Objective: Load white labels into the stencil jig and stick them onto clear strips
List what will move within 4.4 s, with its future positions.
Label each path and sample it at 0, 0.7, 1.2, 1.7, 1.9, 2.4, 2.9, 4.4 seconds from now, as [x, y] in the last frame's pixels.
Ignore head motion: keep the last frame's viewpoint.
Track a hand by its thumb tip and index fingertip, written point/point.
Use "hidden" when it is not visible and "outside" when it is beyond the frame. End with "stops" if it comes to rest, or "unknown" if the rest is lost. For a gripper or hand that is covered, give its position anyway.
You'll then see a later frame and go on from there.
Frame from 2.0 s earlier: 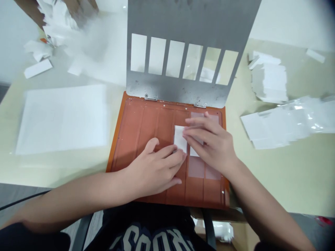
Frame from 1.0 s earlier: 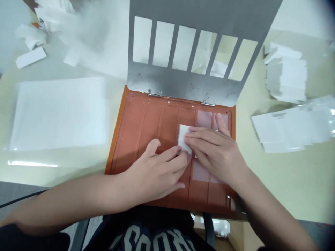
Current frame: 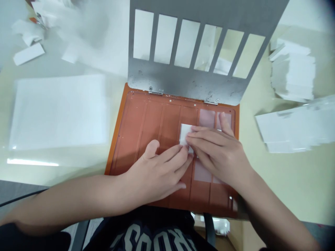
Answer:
white label with clear strip: [186, 137] [187, 137] [187, 140] [234, 144] [274, 133] [283, 134] stops
left hand: [188, 178]/[190, 155] [187, 185]/[189, 158] [187, 174]/[186, 157] [187, 177]/[188, 168] [190, 168]/[189, 161] [198, 150]/[193, 150] [195, 176]/[196, 170] [190, 189]/[199, 178]
right hand: [196, 142]/[186, 144] [198, 142]/[181, 143] [203, 132]/[192, 126] [243, 127]/[230, 122] [285, 113]/[270, 109] [235, 132]/[230, 126] [206, 158]/[210, 134] [206, 155]/[209, 137]

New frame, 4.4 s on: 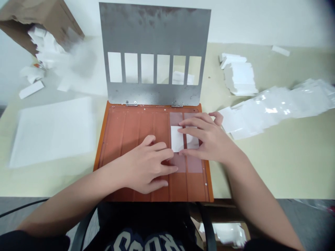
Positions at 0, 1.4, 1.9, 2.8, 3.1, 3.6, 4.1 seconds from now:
left hand: [167, 181]/[174, 171] [168, 164]/[176, 151] [169, 163]/[175, 151] [172, 183]/[181, 156] [172, 181]/[181, 154] stops
right hand: [178, 150]/[180, 134] [179, 145]/[180, 136] [179, 143]/[180, 135] [180, 138]/[181, 135] [180, 137]/[180, 134] [182, 129]/[180, 122] [183, 129]/[179, 128]

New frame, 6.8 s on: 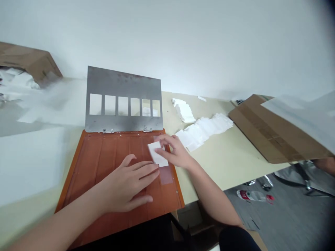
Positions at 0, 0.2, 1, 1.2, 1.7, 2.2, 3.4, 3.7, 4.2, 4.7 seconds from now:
white label with clear strip: [155, 151] [177, 137] [189, 141] stops
left hand: [152, 194]/[158, 173] [151, 193]/[157, 174] [161, 197]/[157, 185] [170, 198]/[167, 188] [167, 203]/[169, 188] [165, 204]/[170, 187] [165, 206]/[171, 185] [166, 206]/[171, 185] [170, 195]/[168, 177] [166, 185]/[166, 168]
right hand: [157, 148]/[156, 142] [176, 134]/[174, 128] [164, 142]/[163, 143] [164, 146]/[163, 146] [164, 152]/[162, 150] [162, 155]/[160, 147] [161, 163]/[161, 147] [161, 163]/[161, 147] [162, 162]/[161, 149] [165, 159]/[161, 151]

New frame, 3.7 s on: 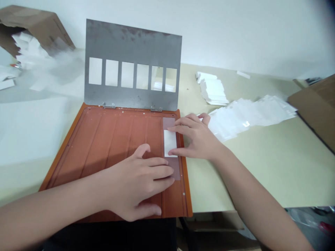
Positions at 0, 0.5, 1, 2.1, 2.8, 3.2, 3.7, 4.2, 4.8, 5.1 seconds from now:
left hand: [162, 209]/[175, 182] [169, 197]/[172, 171] [167, 182]/[171, 159] [166, 168]/[172, 149] [174, 183]/[171, 159] [172, 182]/[170, 159] [169, 185]/[171, 160] stops
right hand: [167, 152]/[169, 132] [167, 151]/[169, 134] [171, 147]/[169, 136] [174, 152]/[170, 137] [174, 145]/[170, 137] [174, 142]/[171, 137] [174, 141]/[171, 137] [177, 135]/[170, 136] stops

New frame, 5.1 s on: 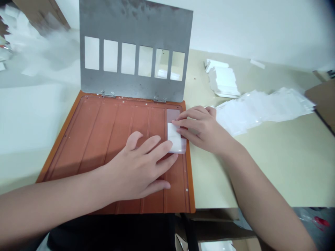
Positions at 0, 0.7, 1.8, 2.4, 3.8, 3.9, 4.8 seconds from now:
left hand: [168, 179]/[173, 156] [168, 179]/[172, 157] [167, 179]/[164, 163] [168, 179]/[162, 163] [168, 173]/[174, 150] stops
right hand: [179, 127]/[173, 128] [176, 136]/[173, 125] [172, 149]/[174, 126] [172, 149]/[174, 126] [177, 137]/[174, 131] stops

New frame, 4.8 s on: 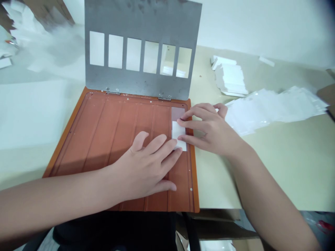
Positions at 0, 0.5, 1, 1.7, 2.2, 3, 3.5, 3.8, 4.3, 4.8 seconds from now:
white label with clear strip: [179, 136] [179, 136] [179, 137] [178, 135] [178, 136] [179, 136] [178, 137] [177, 137] [204, 116] [209, 112]
right hand: [180, 133]/[179, 129] [180, 133]/[179, 129] [184, 123]/[179, 120] [184, 126]/[184, 133] [185, 131]/[186, 137] [188, 131]/[184, 138] [183, 134]/[187, 142] [182, 129]/[183, 125] [203, 107]/[199, 104] [200, 114]/[200, 104]

